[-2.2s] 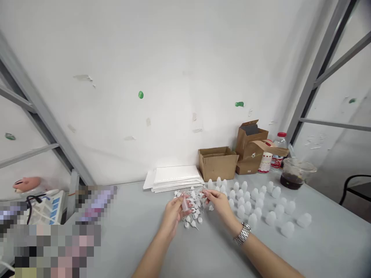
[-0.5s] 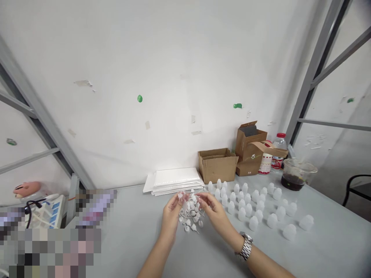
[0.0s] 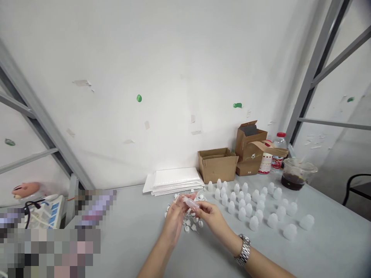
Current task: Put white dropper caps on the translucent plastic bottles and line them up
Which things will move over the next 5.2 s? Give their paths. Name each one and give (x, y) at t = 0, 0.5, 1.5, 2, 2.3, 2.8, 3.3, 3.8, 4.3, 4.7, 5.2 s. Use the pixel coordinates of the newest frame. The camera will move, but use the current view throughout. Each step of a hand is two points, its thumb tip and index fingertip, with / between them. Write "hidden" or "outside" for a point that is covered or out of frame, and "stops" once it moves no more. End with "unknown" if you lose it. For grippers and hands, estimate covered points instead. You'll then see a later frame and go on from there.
translucent plastic bottle: (192, 205) (191, 208) (192, 208) (192, 208) (193, 207) (193, 207) (192, 207) (194, 206) (193, 205) (183, 200) (180, 200)
white dropper cap: (185, 199) (186, 202) (186, 202) (187, 202) (187, 202) (187, 202) (186, 201) (188, 201) (188, 201) (179, 192) (178, 192)
left hand: (184, 197)/(191, 197) (187, 198)/(191, 198) (187, 201)/(191, 196) (188, 201)/(193, 199) (188, 199)/(193, 198) (188, 201)/(192, 196) (186, 198)/(193, 197) (190, 201)/(192, 198) (189, 200)/(193, 197) (183, 197)/(182, 189) (179, 195)/(174, 188)
right hand: (193, 207)/(189, 207) (191, 209)/(190, 217) (191, 210)/(192, 220) (193, 207)/(192, 220) (192, 209)/(190, 212) (193, 207)/(193, 220) (197, 203)/(191, 216) (198, 201)/(193, 215) (194, 206)/(193, 214) (196, 202)/(193, 211) (199, 226)/(197, 223)

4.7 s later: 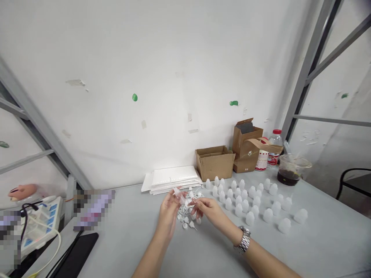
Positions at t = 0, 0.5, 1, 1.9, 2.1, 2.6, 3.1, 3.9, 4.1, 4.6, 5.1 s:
translucent plastic bottle: (181, 198) (178, 198) (187, 204) (191, 207) (190, 207) (191, 207) (190, 207) (189, 206) (189, 208) (191, 209) (192, 208)
white dropper cap: (176, 191) (175, 190) (193, 200) (197, 203) stops
left hand: (180, 195)/(180, 188) (177, 193)/(171, 187) (190, 200)/(183, 201) (198, 208)/(189, 206) (196, 208)/(186, 203) (193, 209)/(185, 189) (195, 212)/(193, 196) (193, 208)/(195, 202) stops
right hand: (193, 199)/(190, 208) (197, 223)/(194, 221) (198, 197)/(200, 197) (198, 203)/(195, 200) (198, 203)/(195, 202) (198, 202)/(199, 209) (197, 200)/(200, 211) (198, 203)/(193, 199) (199, 202)/(198, 205) (198, 202)/(198, 208) (196, 202)/(193, 198)

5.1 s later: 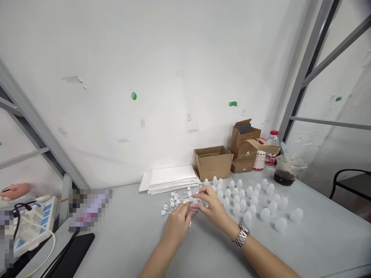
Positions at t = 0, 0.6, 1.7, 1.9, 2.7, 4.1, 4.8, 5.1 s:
right hand: (194, 202)/(191, 198) (202, 194)/(201, 197) (201, 192)/(198, 199) (201, 192)/(199, 200) (199, 193)/(198, 201) (200, 192)/(198, 200) (199, 196)/(197, 199) (200, 195)/(197, 197)

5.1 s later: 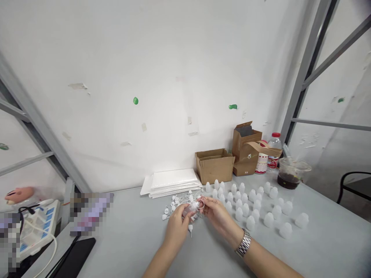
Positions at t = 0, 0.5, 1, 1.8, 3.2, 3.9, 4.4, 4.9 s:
translucent plastic bottle: (189, 210) (189, 210) (189, 210) (190, 210) (151, 199) (148, 198) (148, 199) (149, 205)
white dropper cap: (195, 205) (195, 205) (195, 206) (195, 204) (151, 195) (149, 193) (148, 195) (155, 200)
translucent plastic bottle: (214, 194) (214, 194) (214, 194) hidden hidden hidden (214, 195) (199, 206)
left hand: (190, 211)/(191, 207) (190, 210)/(191, 207) (190, 211)/(191, 207) (191, 210)/(193, 206) (156, 198)/(152, 197) (152, 198)/(150, 195) (154, 200)/(144, 196) (183, 208)/(180, 203)
right hand: (201, 199)/(199, 201) (201, 198)/(198, 200) (200, 197)/(198, 204) (202, 193)/(199, 198) (212, 188)/(211, 191) (207, 192)/(207, 195) (207, 193)/(207, 195) (199, 205)/(197, 206)

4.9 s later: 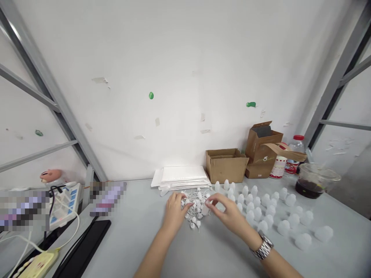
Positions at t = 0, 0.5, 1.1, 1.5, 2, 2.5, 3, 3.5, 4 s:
translucent plastic bottle: (163, 192) (163, 192) (167, 201) (150, 182) (151, 193) (155, 193) stops
white dropper cap: (168, 188) (168, 188) (173, 198) (149, 175) (151, 188) (154, 190) stops
translucent plastic bottle: (209, 204) (201, 223) (201, 223) (201, 225) (200, 225) (200, 225) (201, 229) (199, 214) (204, 209)
white dropper cap: hidden hidden hidden hidden hidden hidden hidden (188, 207) (184, 197)
left hand: (191, 204)/(188, 198) (192, 205)/(192, 201) (167, 201)/(167, 200) (153, 187)/(157, 182) (158, 191)/(156, 190) (159, 194)/(157, 193) (170, 187)/(165, 186) (191, 212)/(191, 213) (188, 193)/(189, 195)
right hand: (209, 203)/(207, 203) (203, 226)/(198, 224) (203, 226)/(197, 223) (203, 225)/(197, 224) (203, 226)/(197, 224) (202, 227)/(197, 225) (203, 235)/(195, 231) (200, 220)/(194, 208) (203, 211)/(199, 205)

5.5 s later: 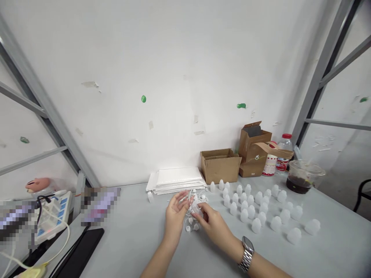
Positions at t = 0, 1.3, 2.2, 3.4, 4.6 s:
left hand: (191, 200)/(186, 193) (195, 202)/(197, 202) (193, 201)/(197, 198) (194, 201)/(198, 199) (189, 199)/(194, 197)

